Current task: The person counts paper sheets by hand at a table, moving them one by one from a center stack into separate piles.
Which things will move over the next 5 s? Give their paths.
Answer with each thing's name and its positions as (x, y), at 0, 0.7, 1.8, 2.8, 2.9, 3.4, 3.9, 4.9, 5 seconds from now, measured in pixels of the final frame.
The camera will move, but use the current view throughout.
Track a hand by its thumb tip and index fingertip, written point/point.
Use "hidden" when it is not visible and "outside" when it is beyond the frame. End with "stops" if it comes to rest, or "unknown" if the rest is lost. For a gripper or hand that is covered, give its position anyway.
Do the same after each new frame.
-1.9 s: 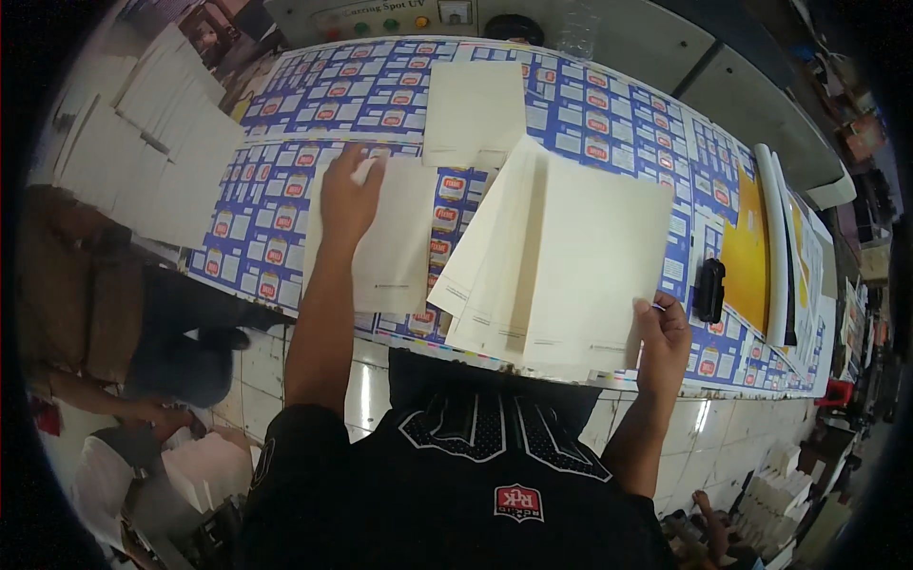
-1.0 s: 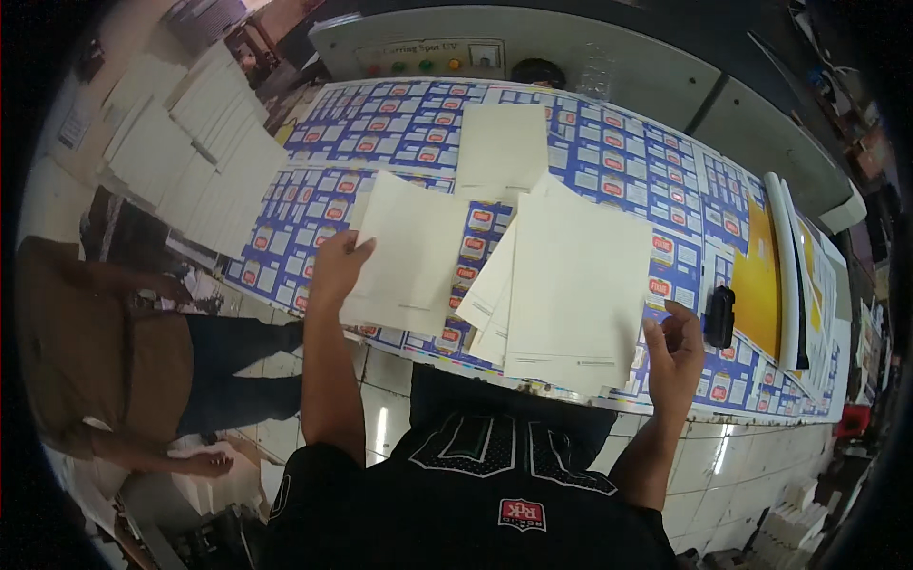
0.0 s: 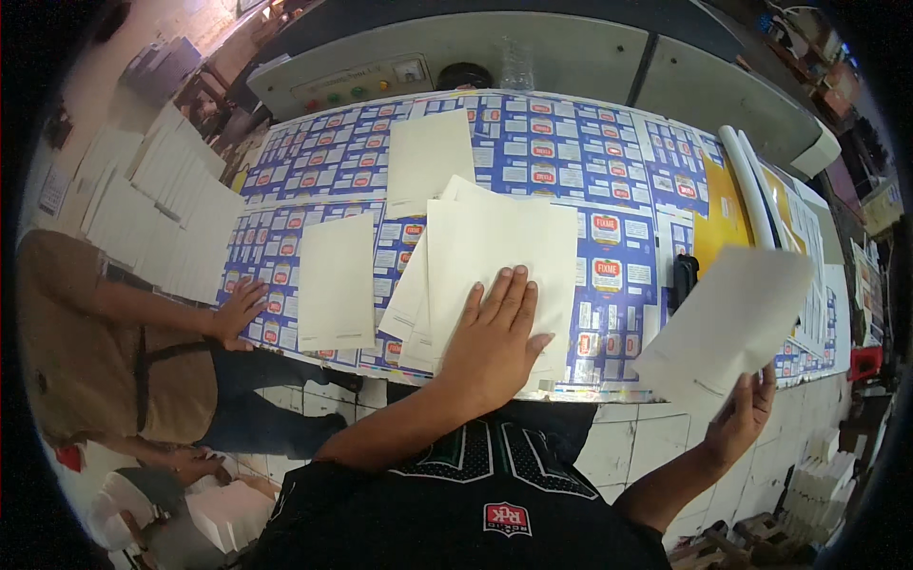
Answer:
folded cream paper sheet: (725, 325) (523, 277) (421, 146) stops
folded cream paper sheet: (337, 281) (337, 281) (337, 281) (231, 199) (351, 197) (709, 300) (695, 282) (494, 277) (466, 272)
left hand: (547, 335)/(529, 281) (405, 291)/(388, 243) (370, 158)/(345, 146) (207, 262)/(195, 247) (287, 245)/(268, 222) (554, 346)/(539, 280) (545, 329)/(541, 287) (424, 281)/(413, 242) (406, 265)/(410, 238)
right hand: (746, 374)/(760, 351) (593, 313)/(597, 283) (607, 319)/(610, 312) (565, 293)/(597, 263) (583, 311)/(613, 267) (720, 358)/(731, 339) (711, 343)/(722, 318) (524, 311)/(526, 283) (518, 315)/(522, 283)

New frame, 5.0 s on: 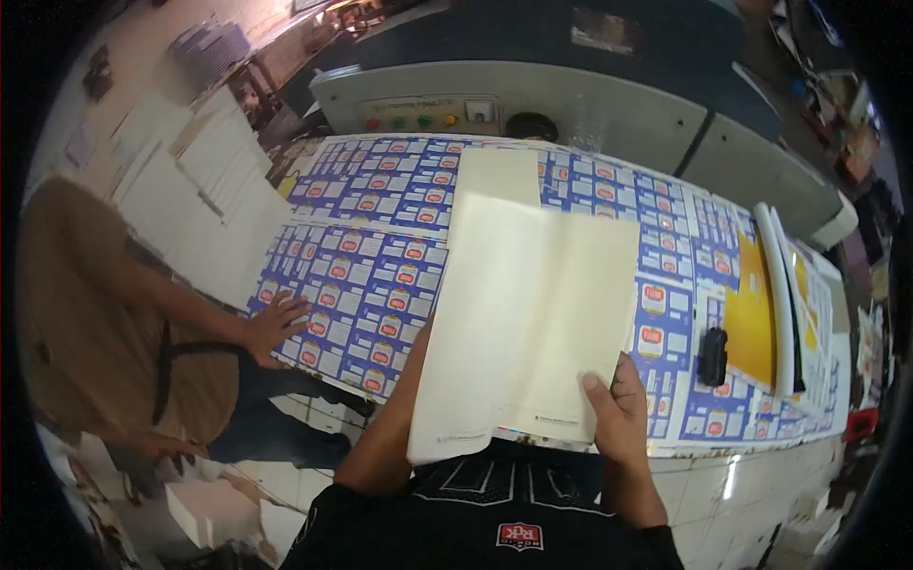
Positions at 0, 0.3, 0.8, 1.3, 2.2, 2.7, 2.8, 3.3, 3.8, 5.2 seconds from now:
folded cream paper sheet: (525, 325) (484, 172) (472, 198) (488, 198) stops
left hand: (478, 315)/(478, 287) (445, 169)/(433, 153) (448, 184)/(432, 167) (462, 305)/(443, 277) (472, 313)/(454, 287) (475, 309)/(457, 284) (467, 310)/(449, 285) (473, 308)/(453, 284) (470, 307)/(450, 285) (451, 309)/(454, 288)
right hand: (584, 374)/(586, 344) (707, 480)/(696, 422) (698, 519)/(787, 401) (634, 373)/(646, 354) (645, 241)/(645, 234) (612, 247)/(612, 240) (614, 245)/(615, 235) (625, 254)/(624, 247) (623, 259)/(622, 247) (666, 320)/(659, 304)

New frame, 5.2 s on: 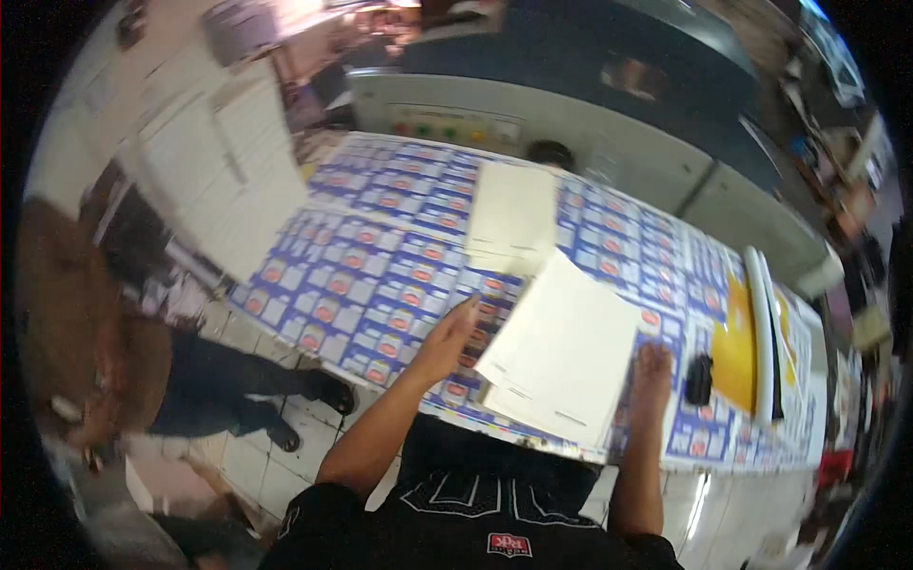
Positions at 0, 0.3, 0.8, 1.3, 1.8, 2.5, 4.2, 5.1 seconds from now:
folded cream paper sheet: (564, 349) (564, 349) (564, 349) (602, 363) (672, 346) hidden (680, 312) (694, 356)
left hand: (475, 313)/(476, 297) (490, 330)/(515, 324) (513, 312)/(525, 294) (520, 477)/(562, 418) outside (422, 315)/(427, 313) (390, 360)/(381, 320) (428, 346)/(433, 341)
right hand: (665, 353)/(658, 339) (637, 397)/(615, 373) (618, 376)/(631, 351) (636, 378)/(637, 374) (678, 383)/(688, 370) (639, 325)/(643, 314) (654, 326)/(649, 325) (682, 377)/(674, 379)

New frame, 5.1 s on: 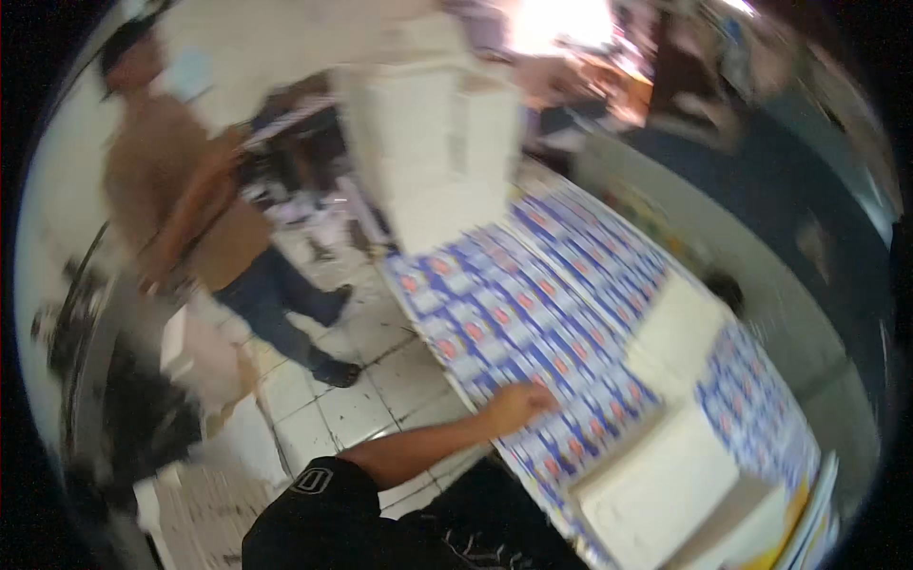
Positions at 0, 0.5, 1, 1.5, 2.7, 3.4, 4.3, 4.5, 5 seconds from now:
folded cream paper sheet: (742, 527) (719, 544) hidden hidden (759, 435) (772, 427) hidden hidden (769, 442)
left hand: (547, 405)/(554, 403) (559, 405)/(543, 404) (573, 413)/(558, 409) (568, 410)/(556, 406) (385, 336)/(468, 281) (421, 295)/(433, 241) (545, 257)/(514, 189) (495, 291)/(523, 212) (675, 436)/(722, 415)
right hand: (721, 541)/(713, 540) (718, 568)/(722, 557) (751, 502)/(756, 497) (748, 482)/(751, 478) (766, 484)/(767, 481) (770, 438)/(772, 439) (765, 418)/(765, 418) (765, 419)/(766, 419) (770, 460)/(772, 461)

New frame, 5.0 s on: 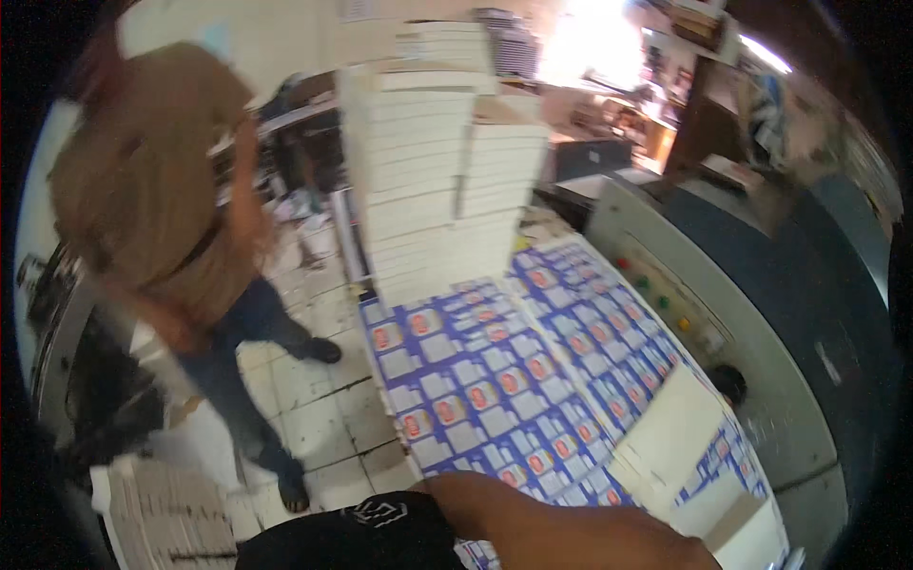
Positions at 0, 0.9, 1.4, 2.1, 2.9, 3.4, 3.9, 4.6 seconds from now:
folded cream paper sheet: (742, 534) (718, 520) (721, 535) stops
left hand: outside (588, 303)/(581, 285) (591, 333)/(585, 311) (583, 324)/(581, 313) (579, 318)/(586, 313) (585, 325)/(591, 313) (588, 330)/(597, 323) (586, 328)/(591, 316)
right hand: (739, 553)/(741, 551) (726, 544)/(723, 543) (727, 556)/(723, 555) stops

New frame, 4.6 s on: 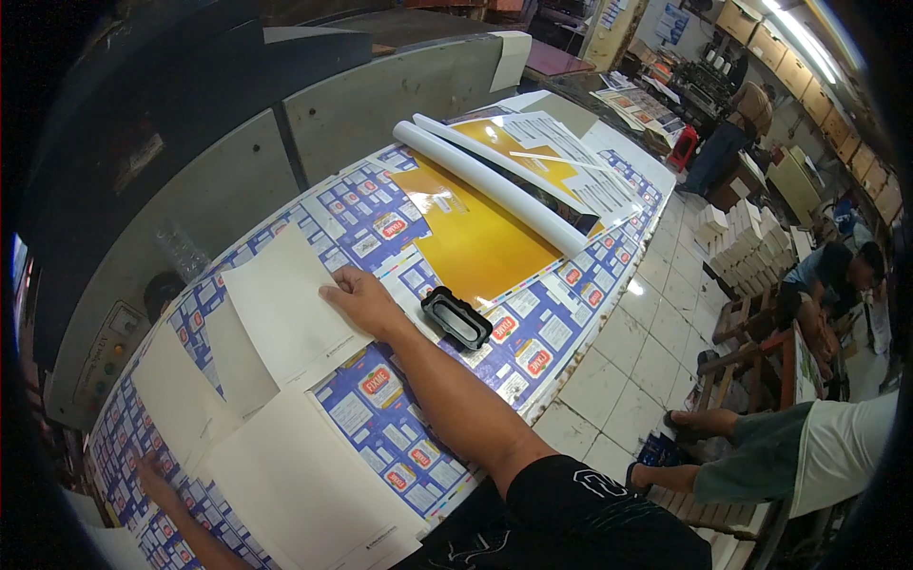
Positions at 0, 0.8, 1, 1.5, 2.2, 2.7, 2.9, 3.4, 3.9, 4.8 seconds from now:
left hand: (140, 456)/(134, 443) (144, 452)/(132, 441) (148, 447)/(139, 438) stops

